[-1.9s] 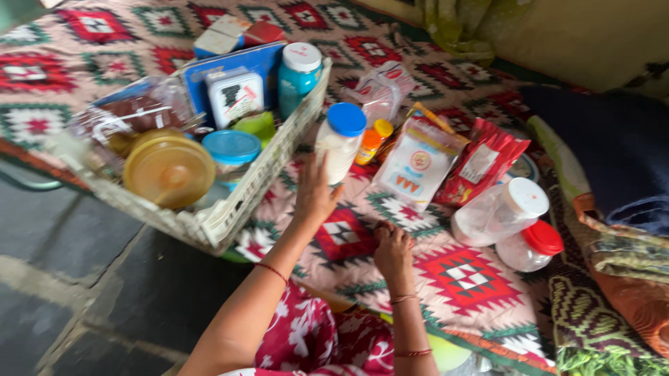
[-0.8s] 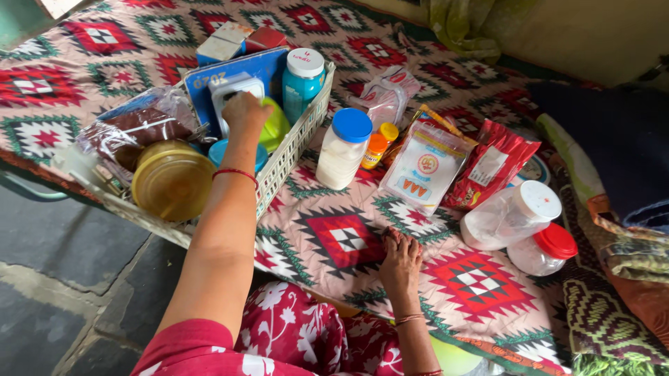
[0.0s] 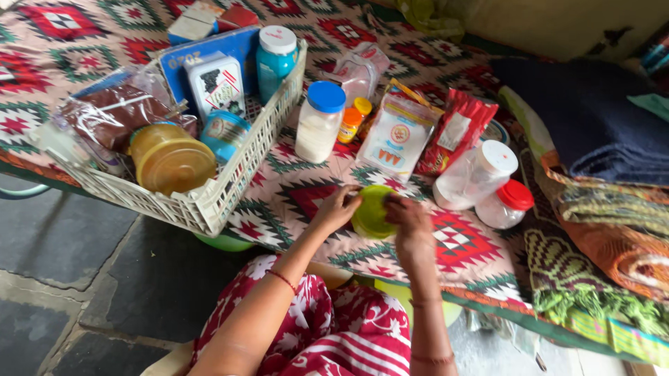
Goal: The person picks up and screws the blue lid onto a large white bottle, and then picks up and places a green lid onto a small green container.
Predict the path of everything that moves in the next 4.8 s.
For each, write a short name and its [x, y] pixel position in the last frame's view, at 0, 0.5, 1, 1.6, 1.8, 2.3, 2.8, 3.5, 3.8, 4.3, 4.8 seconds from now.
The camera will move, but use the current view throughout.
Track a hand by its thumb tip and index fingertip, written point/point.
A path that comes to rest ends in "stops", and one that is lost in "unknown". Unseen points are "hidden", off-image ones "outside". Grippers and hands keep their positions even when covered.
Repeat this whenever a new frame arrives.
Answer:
small dark reddish cloth: [392, 207] [391, 202] [367, 204] [396, 210] [392, 217] [382, 232] [370, 190] [395, 224] [393, 207] [390, 180] [391, 249]
left hand: [362, 198]/[357, 187] [381, 239]/[372, 183] [377, 241]/[367, 183] [378, 251]/[375, 190] [381, 251]/[376, 192] [381, 254]/[379, 186] [377, 245]/[369, 185] [383, 246]/[367, 183] [379, 232]/[381, 199] [384, 243]/[365, 185] [395, 234]/[364, 185]
right hand: [401, 219]/[397, 201] [387, 214]/[388, 202] [373, 212]/[367, 203] [398, 217]/[394, 210] [383, 204]/[381, 199] [378, 244]/[375, 239] [374, 196]/[373, 187] [397, 230]/[395, 225] [368, 220]/[363, 216] [391, 184]/[389, 181] [404, 229]/[404, 227]

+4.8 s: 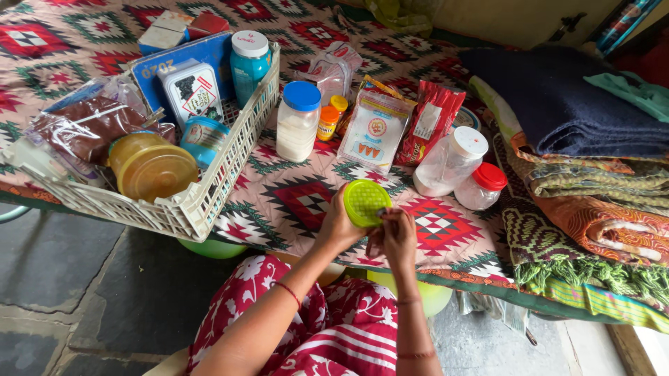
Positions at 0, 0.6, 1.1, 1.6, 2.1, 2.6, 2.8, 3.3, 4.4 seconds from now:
small dark reddish cloth: [376, 240] [382, 233] [366, 246] [378, 240] [384, 249] [382, 246] [385, 232] [367, 236] [362, 235]
left hand: [379, 226]/[345, 181] [375, 203]/[378, 184] [370, 196]/[373, 178] [370, 197]/[372, 180] [374, 198]/[373, 179] [374, 200]/[371, 179] [374, 201]/[372, 178] [374, 197]/[374, 177] [374, 203]/[376, 181]
right hand: [387, 220]/[387, 218] [393, 208]/[390, 206] [376, 230]/[379, 228] [382, 225]/[386, 220] [386, 224]/[386, 224] [387, 219]/[399, 218] [393, 210]/[401, 209] [385, 221]/[386, 218] [381, 225]/[384, 210]

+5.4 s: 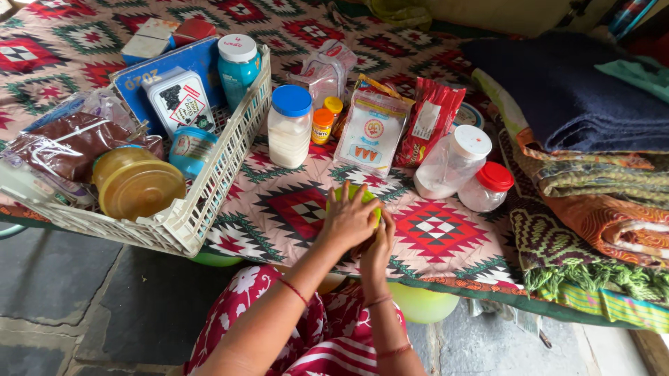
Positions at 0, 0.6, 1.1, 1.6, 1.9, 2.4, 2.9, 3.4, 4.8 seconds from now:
small green container with green lid: [358, 206] [355, 211] [353, 208] [353, 209] [343, 203] [346, 206] [341, 210] [340, 207] [341, 203]
small dark reddish cloth: [362, 248] [364, 233] [350, 244] [372, 196] [364, 234] [348, 241] [353, 237] [352, 244] [357, 239]
left hand: [375, 215]/[375, 205] [366, 211]/[366, 196] [363, 211]/[366, 198] [363, 238]/[376, 208] [359, 225]/[361, 207] [351, 211]/[356, 194] [350, 211]/[356, 190] [348, 208]/[351, 187] [350, 201]/[347, 183]
right hand: [383, 224]/[380, 210] [376, 205]/[372, 192] [363, 236]/[371, 224] [375, 192]/[362, 187] [372, 222]/[363, 212] [358, 230]/[363, 223] [369, 201]/[363, 195] [359, 244]/[362, 238] [358, 230]/[361, 225]

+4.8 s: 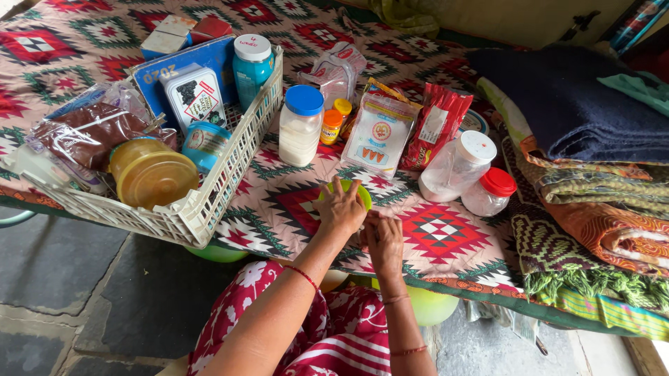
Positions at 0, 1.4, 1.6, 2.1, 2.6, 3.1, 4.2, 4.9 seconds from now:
small green container with green lid: [349, 200] [348, 208] [350, 217] [357, 209] [359, 207] [357, 205] [349, 215] [356, 214]
small dark reddish cloth: [365, 234] [364, 219] [363, 198] [378, 212] [372, 219] [365, 225] [371, 230] [380, 238]
left hand: [359, 198]/[355, 180] [352, 207]/[362, 190] [361, 235]/[370, 203] [343, 240]/[375, 195] [371, 198]/[371, 182] [366, 192]/[368, 183] [363, 203]/[362, 192] [370, 201]/[368, 193]
right hand: [367, 225]/[369, 221] [375, 209]/[369, 196] [364, 199]/[355, 188] [385, 206]/[383, 193] [372, 211]/[371, 197] [367, 226]/[380, 212] [376, 210]/[377, 207] [376, 219]/[384, 215]

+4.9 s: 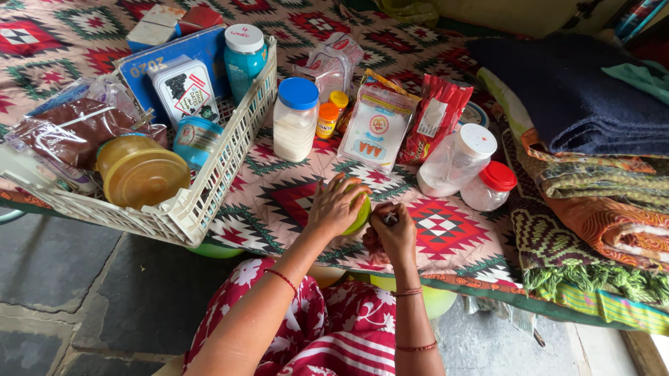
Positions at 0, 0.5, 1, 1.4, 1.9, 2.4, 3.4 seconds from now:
small dark reddish cloth: [376, 235] [377, 230] [375, 226] [366, 242] [375, 199] hidden hidden
left hand: [365, 197]/[364, 189] [367, 195]/[366, 189] [365, 194]/[365, 189] [364, 194]/[352, 174] [362, 230]/[358, 184] [352, 253]/[382, 196] [369, 223]/[372, 190]
right hand: [372, 216]/[380, 212] [375, 211]/[387, 208] [376, 204]/[388, 204] [371, 224]/[381, 222] [361, 194]/[368, 188] [383, 197]/[377, 192] [371, 194]/[364, 184]

